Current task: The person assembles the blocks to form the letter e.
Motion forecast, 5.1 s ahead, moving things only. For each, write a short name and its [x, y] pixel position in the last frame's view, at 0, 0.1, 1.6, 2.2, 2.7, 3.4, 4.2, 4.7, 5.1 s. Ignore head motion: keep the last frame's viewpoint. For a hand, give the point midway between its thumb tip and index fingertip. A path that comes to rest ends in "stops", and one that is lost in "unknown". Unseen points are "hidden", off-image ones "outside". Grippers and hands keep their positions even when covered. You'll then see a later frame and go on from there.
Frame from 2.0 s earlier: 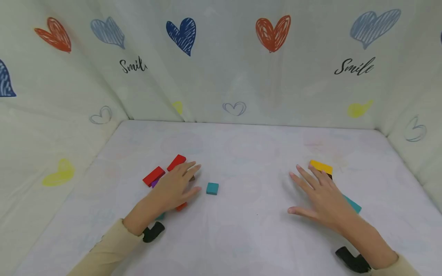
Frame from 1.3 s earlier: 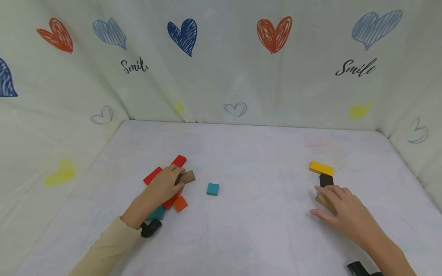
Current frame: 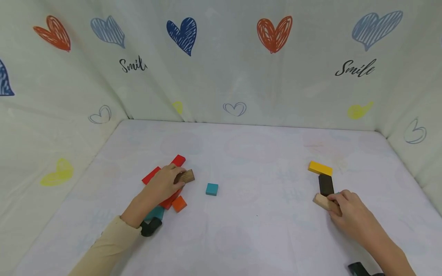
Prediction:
medium-brown wood-grain block: [186, 177] [188, 177] [237, 179] stops
pale natural wood block: [327, 204] [325, 203] [265, 179] [263, 180] stops
left hand: [181, 180] [184, 180] [235, 181] stops
right hand: [331, 209] [329, 208] [266, 181] [260, 182] stops

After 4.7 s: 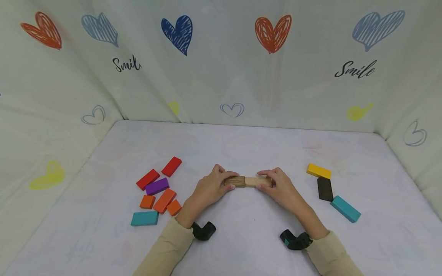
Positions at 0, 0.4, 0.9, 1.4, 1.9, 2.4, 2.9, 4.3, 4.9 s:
yellow rectangular block: [319, 171] [319, 171] [319, 171] [319, 171] [318, 170] [318, 170] [317, 164] [280, 173] [277, 174]
right hand: [257, 182] [268, 174] [293, 165] [318, 165] [317, 171] [317, 172] [316, 166] [281, 169] [279, 174]

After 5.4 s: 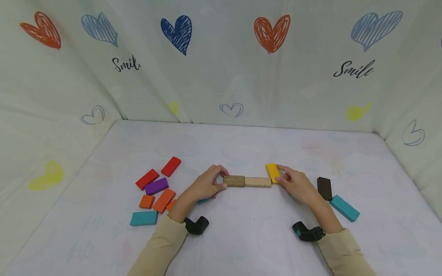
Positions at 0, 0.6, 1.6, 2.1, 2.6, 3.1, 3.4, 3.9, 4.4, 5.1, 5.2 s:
very dark brown block: [325, 189] [325, 189] [325, 189] [325, 189] [325, 189] [324, 189] [324, 189] [324, 189] [322, 187] [295, 167] [290, 164]
right hand: [277, 174] [276, 174] [275, 173] [298, 168] [323, 174] [326, 184] [327, 185] [326, 185] [323, 183] [297, 164] [292, 161]

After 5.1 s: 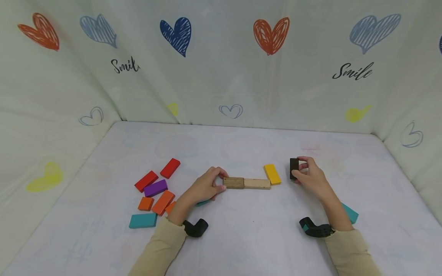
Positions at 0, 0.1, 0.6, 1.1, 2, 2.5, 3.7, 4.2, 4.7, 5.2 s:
very dark brown block: [294, 169] [289, 166] [274, 154] [261, 152] [257, 156] stops
right hand: [296, 166] [292, 163] [275, 150] [260, 149] [268, 169] [268, 168] [264, 157] [263, 158] [268, 155] [284, 166]

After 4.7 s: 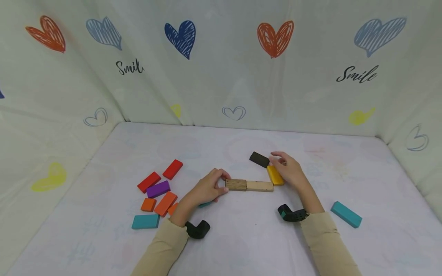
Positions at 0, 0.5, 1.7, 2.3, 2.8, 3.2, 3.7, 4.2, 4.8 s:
long teal rectangular block: [346, 215] [346, 215] [347, 214] [334, 204] [288, 173] [263, 156] [247, 153] [237, 154] [237, 153]
right hand: [271, 157] [287, 169] [352, 219] [340, 209] [293, 177] [267, 160] [248, 154] [239, 154] [239, 152]

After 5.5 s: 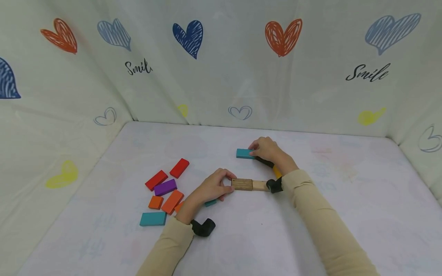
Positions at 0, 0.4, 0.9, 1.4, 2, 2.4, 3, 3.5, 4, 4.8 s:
right hand: [248, 151] [249, 152] [249, 151] [249, 150] [266, 160] [270, 187] stops

